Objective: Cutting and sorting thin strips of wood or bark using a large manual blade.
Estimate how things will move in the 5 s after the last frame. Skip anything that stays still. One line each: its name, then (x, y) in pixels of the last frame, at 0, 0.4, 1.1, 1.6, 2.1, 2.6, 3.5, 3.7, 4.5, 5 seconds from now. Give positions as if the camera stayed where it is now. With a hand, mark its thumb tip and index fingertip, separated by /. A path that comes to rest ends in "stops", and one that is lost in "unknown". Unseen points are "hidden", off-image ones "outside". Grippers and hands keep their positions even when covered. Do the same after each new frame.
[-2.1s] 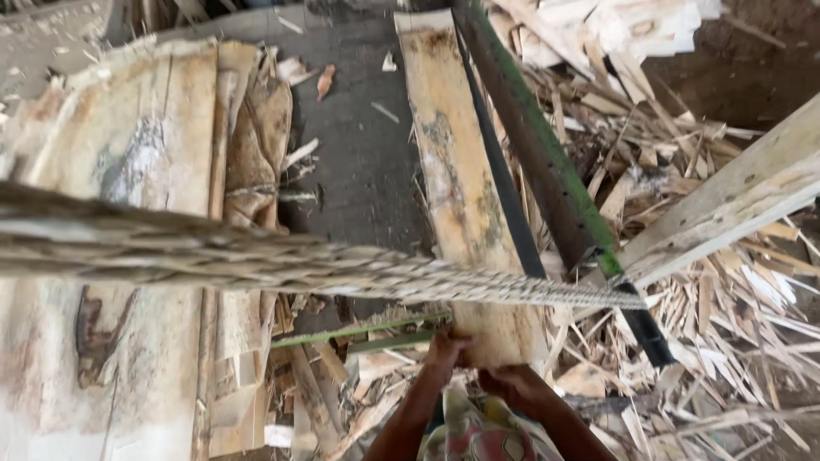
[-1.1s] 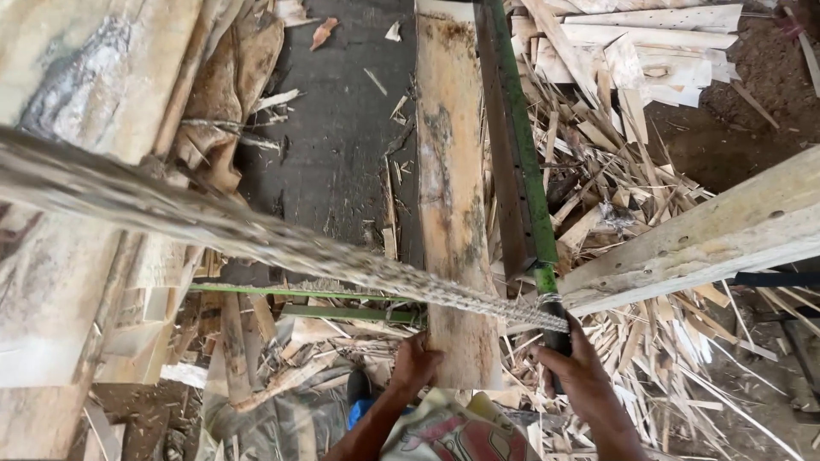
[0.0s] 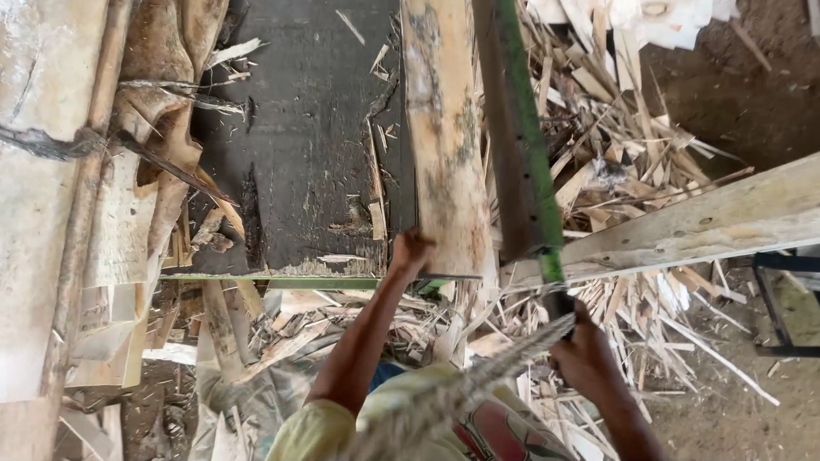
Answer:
narrow wood veneer strip: (443, 115) (443, 108) (417, 123) (428, 137) (422, 151) (401, 175) (428, 162) (419, 152) (425, 162) (429, 149)
long green cutter blade with black handle: (523, 134) (495, 136) (536, 145) (550, 159) (560, 167) (564, 177) (564, 177) (564, 177) (524, 144) (498, 149)
left hand: (430, 246)/(430, 241) (432, 239)/(425, 240) (428, 262)/(421, 242) (436, 257)/(434, 256) (421, 275)/(416, 256) (404, 343)/(406, 325) (426, 307)/(438, 303) (411, 337)/(414, 338) (397, 329)/(406, 323) (420, 321)/(398, 295)
right hand: (543, 332)/(556, 302) (498, 328)/(516, 307) (530, 335)/(546, 304) (535, 333)/(549, 310) (539, 346)/(550, 320) (528, 343)/(514, 323) (424, 369)/(432, 341) (458, 376)/(455, 361) (531, 360)/(535, 318) (503, 347)/(516, 324)

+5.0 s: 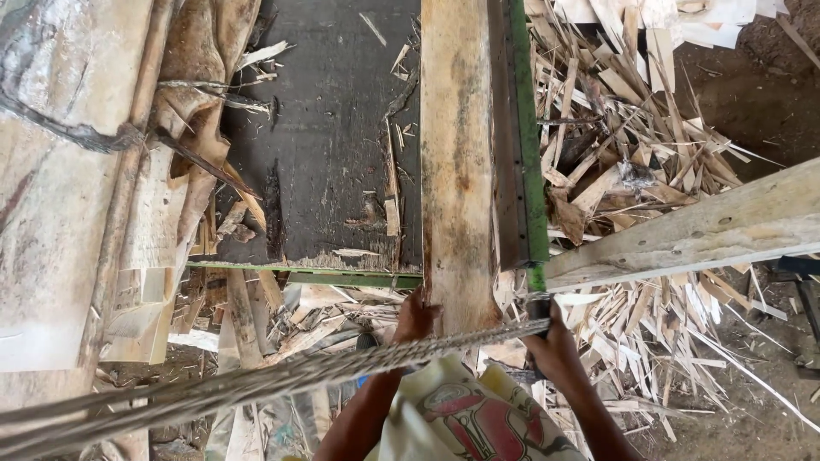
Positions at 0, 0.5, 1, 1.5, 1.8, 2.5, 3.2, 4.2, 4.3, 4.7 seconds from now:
narrow wood veneer strip: (457, 147) (457, 123) (435, 144) (429, 168) (422, 158) (320, 191) outside outside stops
long green cutter blade with black handle: (521, 134) (533, 130) (520, 143) (517, 130) (504, 135) (459, 152) hidden hidden hidden hidden
left hand: (442, 309)/(422, 284) (444, 251)/(431, 229) (414, 276)/(408, 260) (400, 282)/(402, 287) (405, 279)/(405, 276) (311, 376)/(305, 381) outside outside outside outside
right hand: (521, 331)/(534, 311) (541, 327)/(555, 300) (524, 334)/(535, 313) (555, 340)/(566, 318) (583, 349)/(575, 330) (369, 415)/(371, 412) outside (68, 440)/(79, 406) (65, 441)/(75, 406) (73, 339)/(84, 314)

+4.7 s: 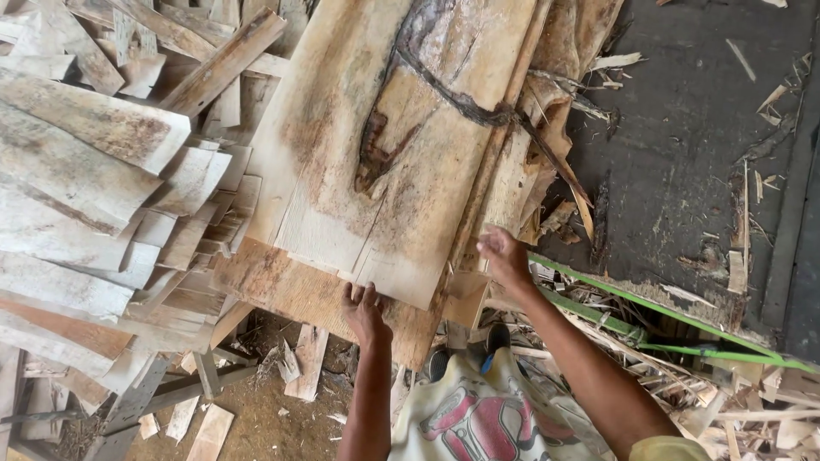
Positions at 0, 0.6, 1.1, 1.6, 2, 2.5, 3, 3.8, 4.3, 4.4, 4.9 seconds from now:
wide veneer sheet with dark knot: (397, 115) (397, 115) (407, 116) (403, 119) (418, 116) (418, 116) (416, 112) (465, 127) (460, 143) (463, 137) (478, 144)
dark bark strip: (451, 97) (440, 116) (446, 109) (533, 147) outside hidden hidden hidden hidden hidden hidden
left hand: (371, 287)/(349, 285) (365, 297)/(353, 299) (366, 293)/(362, 294) (359, 292)/(341, 297) (357, 284)/(355, 285) (357, 282)/(349, 285) (339, 261)/(347, 264) (417, 320)/(429, 320) (362, 282)/(327, 269) (358, 283)/(331, 272) (382, 319)/(349, 282)
right hand: (482, 245)/(485, 229) (488, 141)/(509, 118) (501, 114)/(506, 108) (627, 171)/(628, 163) (815, 220)/(815, 218) (487, 279)/(479, 271) (458, 283)/(468, 263) (565, 275)/(565, 256) (518, 317)/(544, 281) (520, 316)/(548, 281) (562, 326)/(594, 305)

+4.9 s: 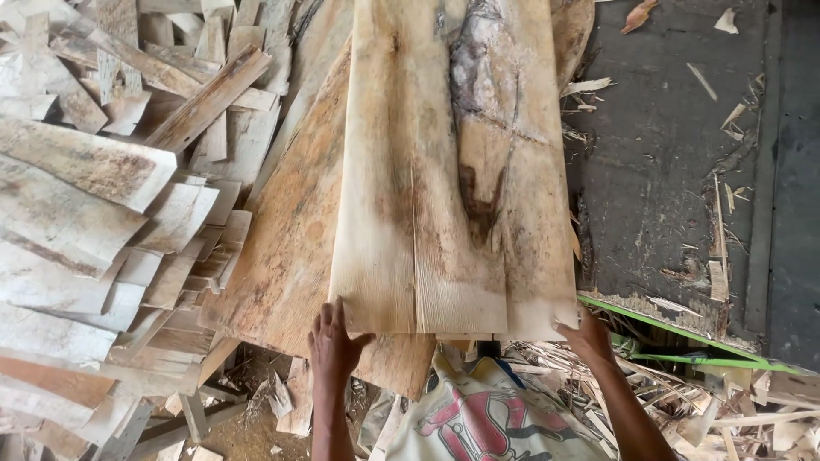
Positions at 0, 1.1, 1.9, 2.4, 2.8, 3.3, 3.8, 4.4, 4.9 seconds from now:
wide veneer sheet with dark knot: (455, 147) (450, 141) (561, 89) (633, 154) (622, 157) (601, 179) (615, 180) (624, 169) (632, 174)
left hand: (372, 329)/(335, 293) (341, 300)/(334, 285) (649, 237)/(635, 242) (621, 301)/(610, 256) (485, 304)/(459, 271) (456, 284)/(440, 264) (475, 296)/(455, 264) (475, 321)/(468, 273) (507, 298)/(475, 258)
right hand: (550, 322)/(578, 299) (518, 335)/(549, 288) (503, 337)/(503, 307) (526, 400)/(526, 381) (613, 347)/(633, 323) (629, 334)/(653, 308) (562, 329)/(590, 294) (588, 320)/(623, 307) (585, 348)/(601, 314)

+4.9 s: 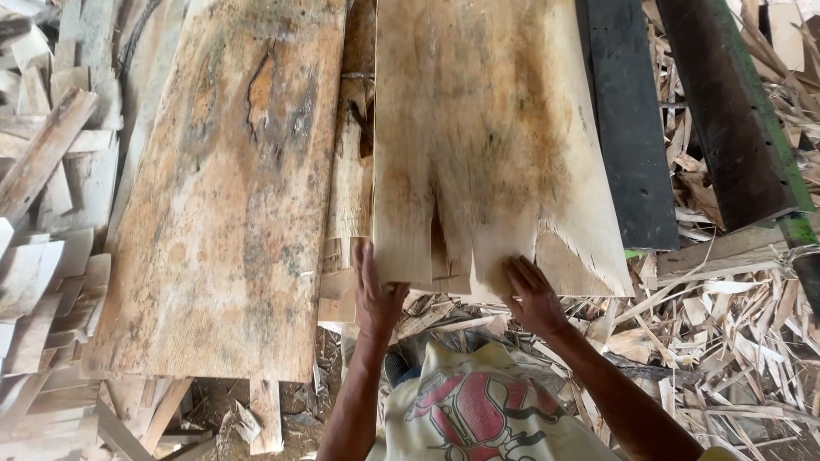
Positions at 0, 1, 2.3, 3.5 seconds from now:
wide veneer sheet with dark knot: (487, 128) (530, 109) (579, 125) (556, 140)
left hand: (416, 275)/(371, 247) (524, 248)/(495, 195) (353, 223)/(371, 224) (488, 202)/(475, 202)
right hand: (503, 296)/(508, 262) (516, 248)/(528, 226) (734, 237)/(746, 245) (644, 273)/(647, 275)

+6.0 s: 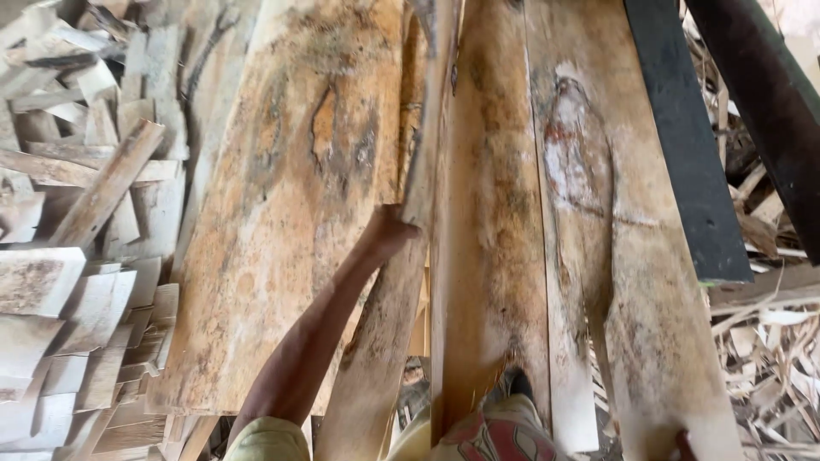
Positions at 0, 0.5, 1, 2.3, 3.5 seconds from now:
wide veneer sheet with dark knot: (525, 218) (490, 209) (434, 207) (380, 204) (437, 204)
left hand: (418, 228)/(405, 204) (358, 218)/(358, 209) (315, 251)/(308, 257) (455, 307)/(446, 288) (463, 393)/(465, 400)

